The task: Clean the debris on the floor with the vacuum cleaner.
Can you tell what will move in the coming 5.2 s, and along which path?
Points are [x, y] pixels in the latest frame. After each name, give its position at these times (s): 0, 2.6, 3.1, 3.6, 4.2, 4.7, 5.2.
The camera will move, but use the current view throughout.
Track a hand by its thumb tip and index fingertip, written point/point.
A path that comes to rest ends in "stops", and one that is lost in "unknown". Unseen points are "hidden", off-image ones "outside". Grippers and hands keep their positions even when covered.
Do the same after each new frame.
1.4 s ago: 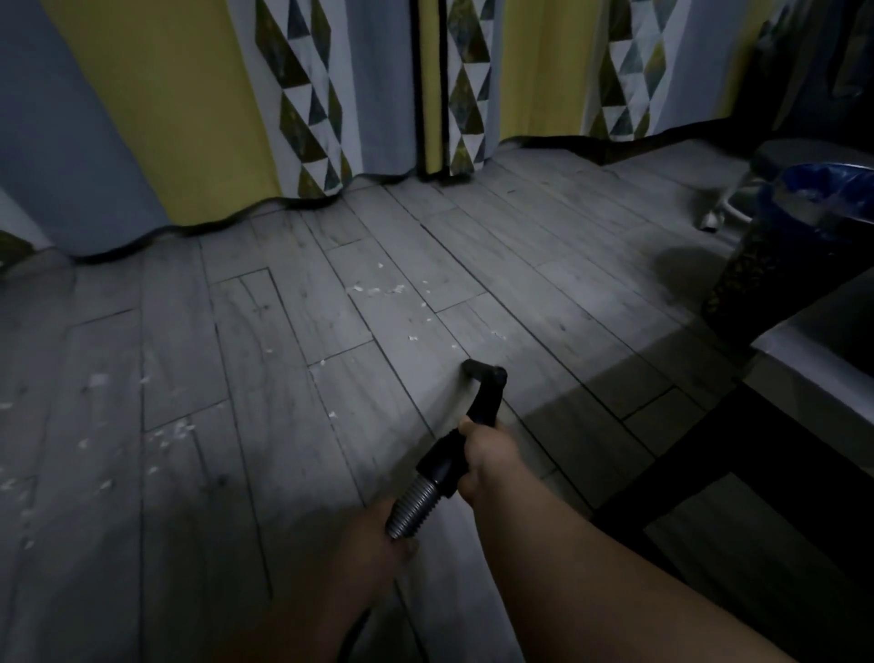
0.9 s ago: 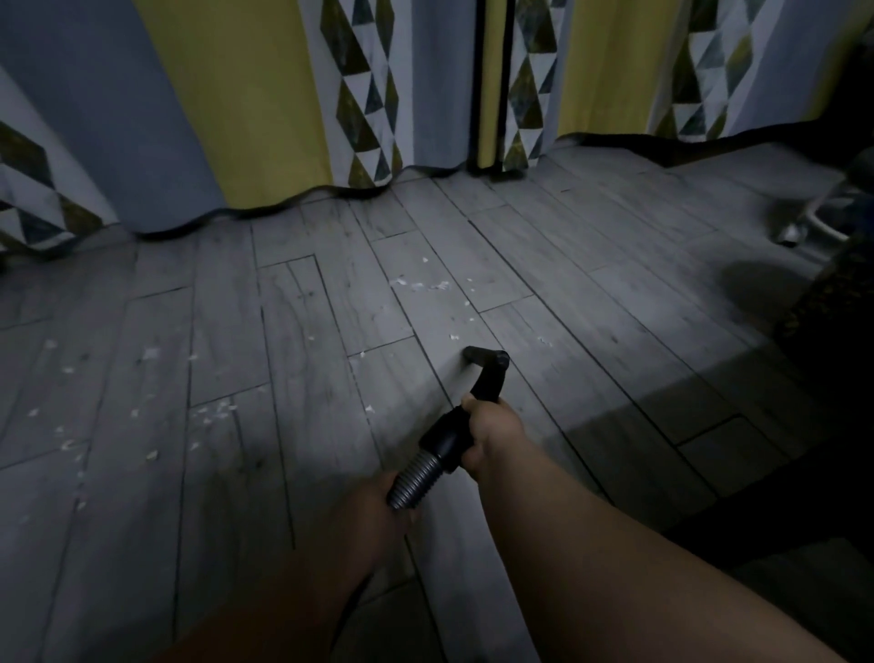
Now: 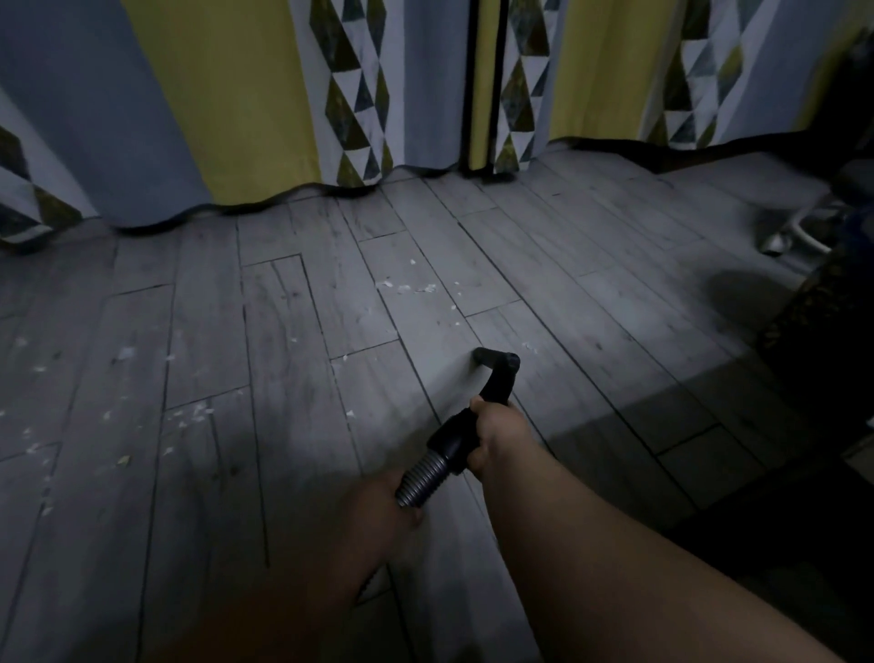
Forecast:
black vacuum hose with nozzle: [455, 440] [219, 562] [201, 478] [224, 398] [312, 371] [386, 385] [385, 393]
left hand: [416, 504]/[417, 467] outside [140, 614]/[143, 565] [212, 495]/[212, 476] [308, 429]/[289, 418] [377, 448]/[368, 434] [383, 459]/[368, 443]
right hand: [468, 405]/[472, 396] [227, 498]/[240, 500] [213, 428]/[212, 445] [212, 364]/[221, 379] [300, 346]/[307, 356] [377, 355]/[380, 361] [375, 357]/[379, 361]

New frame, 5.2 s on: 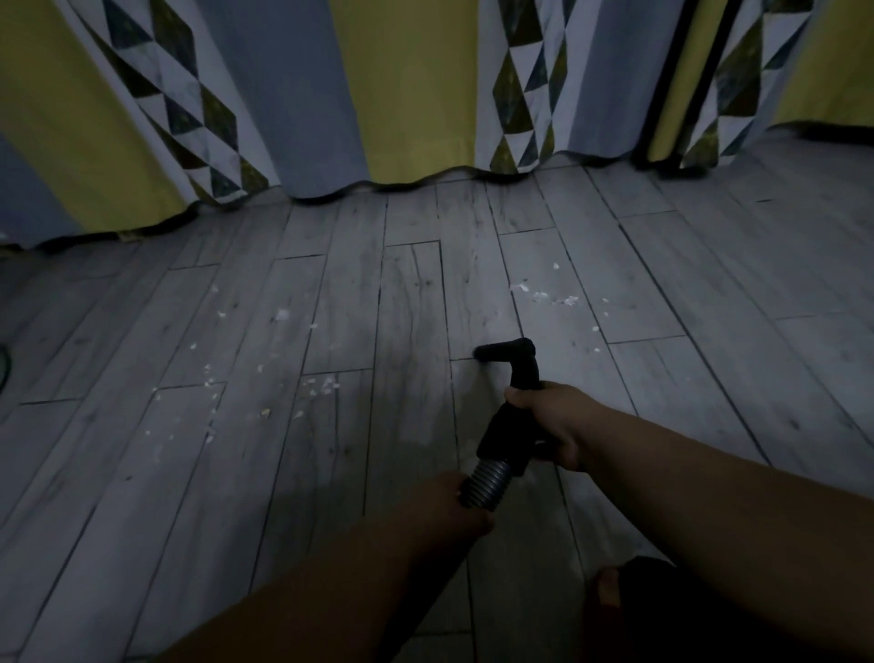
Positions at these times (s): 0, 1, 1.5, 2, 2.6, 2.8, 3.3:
black vacuum hose with nozzle: [508, 436] [463, 434] [475, 431] [499, 421] [497, 407] [504, 406] [505, 406]
left hand: [494, 516]/[479, 484] [465, 488]/[441, 455] [485, 464]/[473, 429] [520, 459]/[506, 433] [519, 426]/[504, 417] [525, 432]/[517, 428] [518, 438]/[516, 436]
right hand: [504, 393]/[506, 394] [462, 402]/[464, 398] [490, 383]/[491, 382] [503, 381]/[511, 374] [499, 371]/[509, 370] [513, 370]/[518, 367] [501, 375]/[517, 361]

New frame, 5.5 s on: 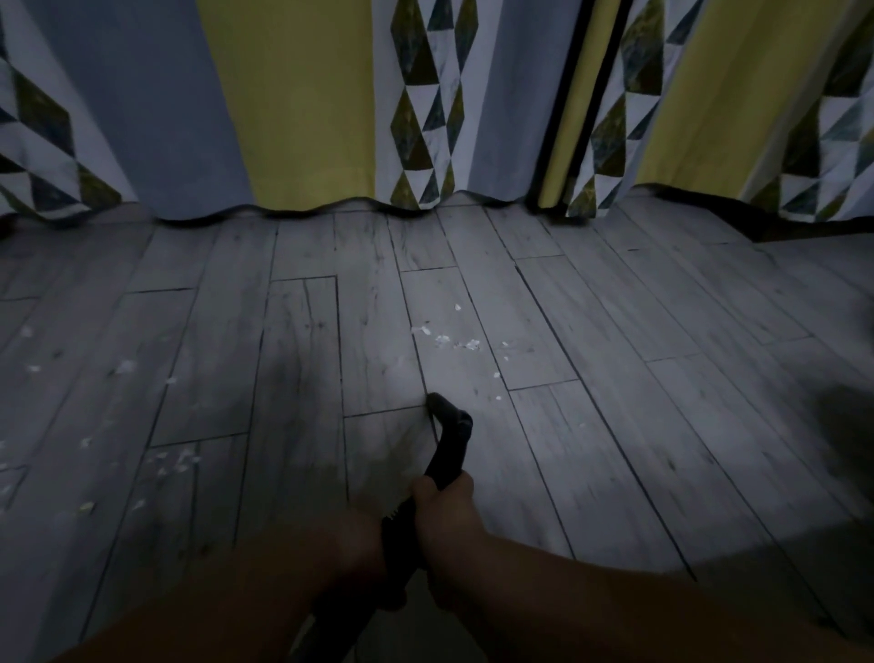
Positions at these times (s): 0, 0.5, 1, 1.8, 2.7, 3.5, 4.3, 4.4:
black vacuum hose with nozzle: [402, 536] [391, 498] [386, 475] [373, 444] [409, 463] [412, 453] [437, 469] [437, 472]
right hand: [415, 478]/[433, 477] [399, 443]/[426, 440] [394, 423]/[417, 423] [377, 397]/[392, 402] [415, 414]/[435, 419] [418, 406]/[438, 411] [440, 418]/[462, 426] [440, 420]/[462, 429]

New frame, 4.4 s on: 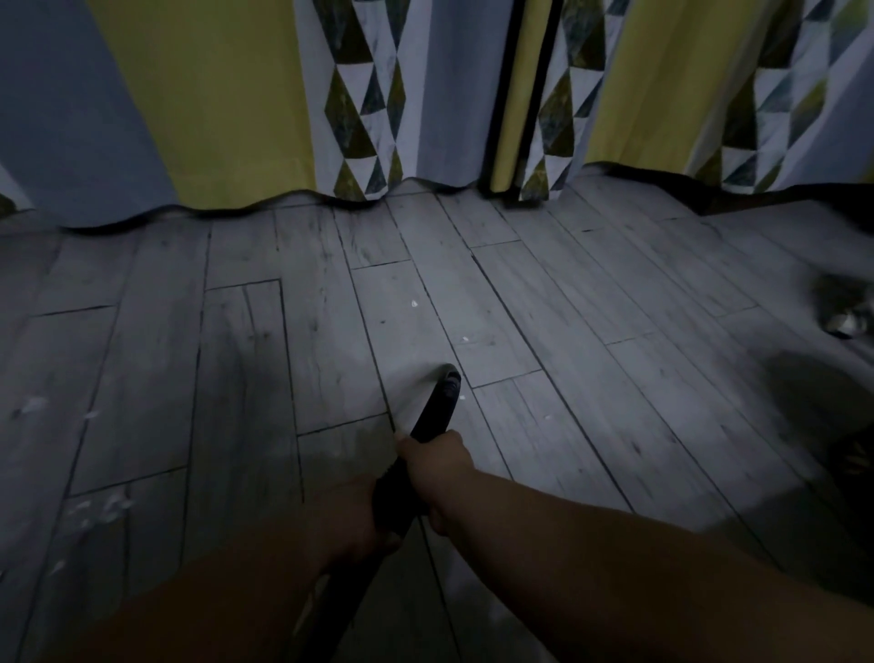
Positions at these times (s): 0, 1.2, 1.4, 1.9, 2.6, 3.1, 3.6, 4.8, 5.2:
black vacuum hose with nozzle: [396, 495] [463, 563] [452, 548] [422, 493] [403, 441] [396, 431] [370, 409] [265, 443] [266, 518]
left hand: [401, 521]/[395, 491] [464, 604]/[465, 549] [451, 596]/[452, 545] [427, 524]/[430, 491] [411, 462]/[409, 438] [399, 459]/[399, 432] [374, 421]/[366, 411] [270, 463]/[271, 448] [261, 557]/[269, 535]
right hand: [396, 437]/[421, 442] [470, 487]/[505, 499] [459, 475]/[490, 485] [422, 432]/[447, 436] [405, 390]/[431, 395] [402, 381]/[427, 387] [372, 360]/[393, 364] [250, 385]/[274, 383] [244, 452]/[286, 423]

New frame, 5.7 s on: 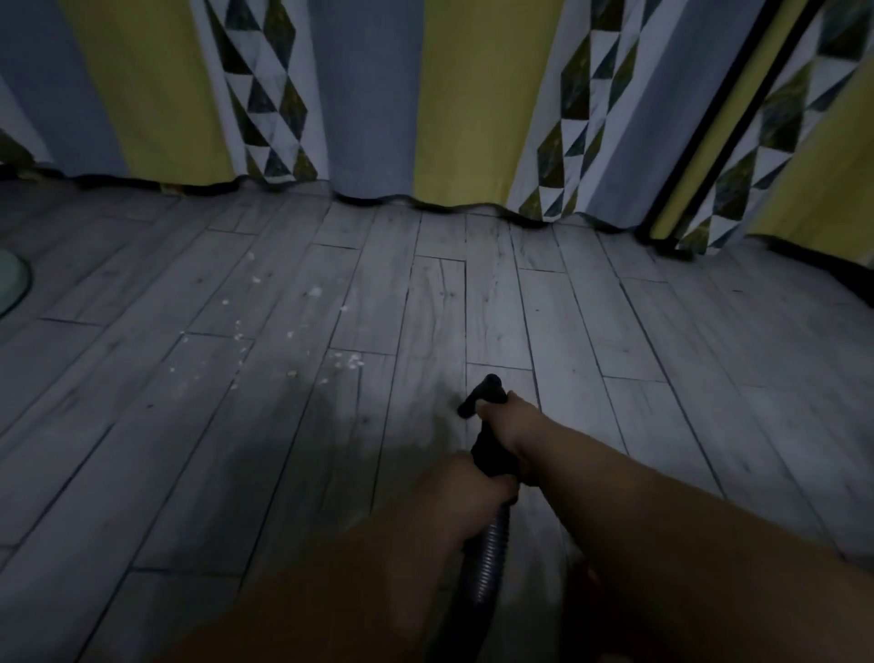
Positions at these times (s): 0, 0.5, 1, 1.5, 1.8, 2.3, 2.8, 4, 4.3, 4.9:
black vacuum hose with nozzle: [492, 450] [417, 446] [411, 393] [421, 372] [427, 358] [408, 364] [406, 377] [413, 395] [391, 405] [396, 406]
left hand: [515, 487]/[504, 491] [437, 468]/[436, 474] [429, 401]/[427, 391] [428, 379]/[416, 373] [417, 375]/[413, 367] [403, 380]/[399, 361] [400, 403]/[396, 383] [407, 432]/[396, 411] [386, 451]/[378, 439] [389, 458]/[380, 471]
right hand: [478, 407]/[492, 403] [401, 400]/[418, 395] [401, 348]/[415, 346] [434, 323]/[449, 320] [445, 316]/[459, 313] [426, 316]/[440, 312] [418, 329]/[432, 326] [432, 353]/[442, 364] [409, 359]/[416, 364] [409, 357]/[422, 357]

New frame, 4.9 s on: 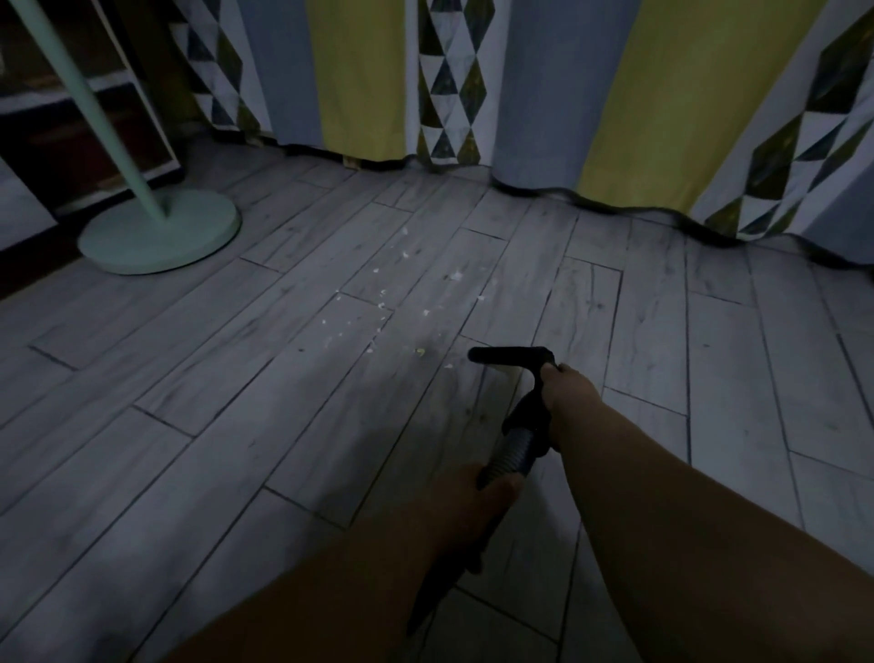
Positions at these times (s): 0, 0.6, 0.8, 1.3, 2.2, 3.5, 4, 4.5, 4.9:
black vacuum hose with nozzle: [529, 417] [492, 398] [477, 400] [461, 381] [448, 366] [502, 355] [530, 362] [524, 365] [521, 367]
left hand: [518, 475]/[500, 482] [473, 450]/[455, 466] [458, 449]/[442, 465] [446, 423]/[431, 443] [425, 417]/[407, 433] [499, 398]/[474, 398] [535, 409]/[506, 409] [527, 414]/[497, 411] [526, 419]/[496, 415]
right hand: [551, 367]/[563, 370] [511, 352]/[520, 362] [496, 355]/[498, 367] [474, 339]/[473, 349] [454, 331]/[460, 344] [511, 318]/[528, 320] [535, 318]/[546, 324] [525, 326]/[537, 329] [526, 332]/[531, 335]

